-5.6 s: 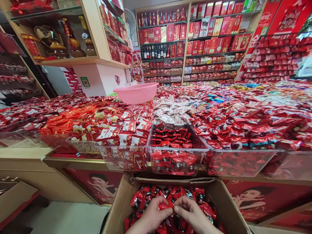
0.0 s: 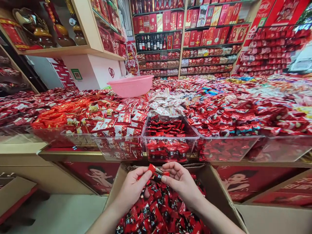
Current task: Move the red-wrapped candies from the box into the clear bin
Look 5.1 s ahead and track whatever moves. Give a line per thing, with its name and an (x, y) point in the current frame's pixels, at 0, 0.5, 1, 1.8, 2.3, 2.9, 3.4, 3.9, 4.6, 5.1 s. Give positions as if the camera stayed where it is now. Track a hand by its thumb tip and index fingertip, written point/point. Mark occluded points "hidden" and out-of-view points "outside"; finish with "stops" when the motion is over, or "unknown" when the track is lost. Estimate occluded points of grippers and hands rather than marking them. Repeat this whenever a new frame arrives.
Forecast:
red and black wrapped candy: (157, 173) (156, 167) (154, 144) hidden hidden hidden hidden hidden hidden hidden
red and black wrapped candy: hidden hidden (141, 185) (146, 187) (145, 177) (154, 170) (158, 165) (154, 170) hidden hidden
left hand: (153, 171)/(157, 169) (152, 174)/(148, 164) (149, 182)/(144, 168) (152, 184)/(153, 181) (150, 178)/(143, 162) (157, 169)/(154, 164) (156, 166)/(160, 163) (156, 172)/(154, 172) (159, 195)/(162, 194) unknown
right hand: (163, 179)/(164, 169) (165, 176)/(166, 162) (160, 146)/(165, 141) (156, 137)/(155, 137) (153, 130)/(151, 131) (161, 175)/(163, 176) (165, 170)/(164, 172) (161, 180)/(157, 170) (178, 131)/(174, 132) (178, 136)/(179, 135)

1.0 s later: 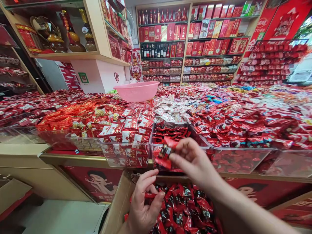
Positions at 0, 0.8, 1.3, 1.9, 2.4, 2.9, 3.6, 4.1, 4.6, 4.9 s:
red and black wrapped candy: (150, 196) (153, 198) (152, 187) (162, 180) (167, 175) (163, 180) hidden hidden hidden hidden
left hand: (158, 193)/(154, 177) (159, 195)/(160, 191) (157, 188)/(150, 171) (165, 179)/(162, 173) (165, 176)/(169, 172) (166, 182)/(162, 182) (167, 208)/(169, 207) unknown
right hand: (173, 155)/(178, 150) (162, 144)/(161, 144) (160, 136)/(157, 137) (170, 186)/(172, 187) (174, 181)/(172, 182) (170, 192)/(167, 181) (186, 139)/(182, 140) (185, 143)/(187, 143) (162, 123)/(162, 122) (170, 123)/(169, 124)

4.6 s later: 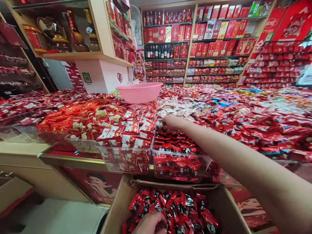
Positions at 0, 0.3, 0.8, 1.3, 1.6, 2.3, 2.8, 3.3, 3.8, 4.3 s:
red and black wrapped candy: hidden hidden hidden hidden hidden (173, 229) (169, 212) (169, 205) (173, 202) (172, 203)
left hand: (163, 232)/(167, 226) (162, 231)/(167, 226) (162, 230)/(165, 227) (162, 231)/(166, 228) outside/(166, 229) outside/(168, 229) (170, 225)/(173, 216) (166, 202)/(167, 202) (169, 199)/(173, 205) (165, 198)/(168, 199)
right hand: (166, 127)/(165, 126) (174, 128)/(173, 128) (179, 156)/(178, 152) (178, 152)/(174, 149) (176, 152)/(171, 149) outside/(174, 231) (170, 226)/(173, 222) (176, 206)/(179, 208) (181, 198)/(180, 202) (180, 207)/(177, 205)

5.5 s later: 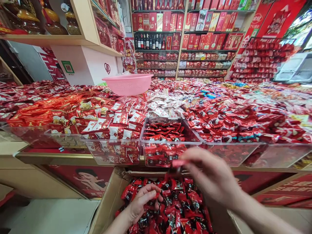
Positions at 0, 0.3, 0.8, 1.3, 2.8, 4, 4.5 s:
red and black wrapped candy: (176, 166) (171, 130) hidden hidden hidden hidden hidden
red and black wrapped candy: hidden hidden hidden hidden (158, 201) (170, 129) hidden
left hand: (156, 191)/(160, 191) (157, 193)/(159, 192) (157, 195)/(159, 193) (157, 197)/(159, 194) (155, 212)/(165, 199) (169, 132)/(171, 128) (166, 127)/(169, 130)
right hand: (186, 162)/(180, 158) (174, 129)/(172, 129) (171, 139)/(169, 137) (170, 147)/(171, 149) (176, 152)/(181, 153) (177, 155)/(177, 155) (179, 156)/(179, 156)

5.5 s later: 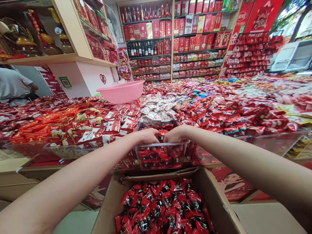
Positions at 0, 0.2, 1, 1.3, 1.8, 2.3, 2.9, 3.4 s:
left hand: (159, 146)/(163, 143) (160, 150)/(162, 145) (161, 151)/(160, 151) (156, 156)/(159, 157) (151, 142)/(157, 142) (154, 145)/(155, 144) (156, 147)/(159, 145) (152, 130)/(156, 128)
right hand: (167, 155)/(168, 155) (165, 139)/(164, 138) (169, 138)/(168, 136) (167, 143)/(162, 141) (163, 155)/(161, 152) (161, 144)/(158, 143) (163, 155)/(163, 152) (158, 138)/(159, 140)

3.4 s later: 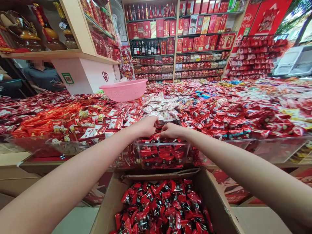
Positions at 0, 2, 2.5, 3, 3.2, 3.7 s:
red and black wrapped candy: hidden hidden hidden hidden (165, 200) (163, 185)
left hand: (155, 129)/(159, 127) (160, 145)/(165, 140) (159, 189)/(165, 187) unknown
right hand: (160, 137)/(161, 139) (172, 144)/(167, 143) (182, 202)/(178, 200) outside (174, 218)/(174, 215) (166, 193)/(166, 190)

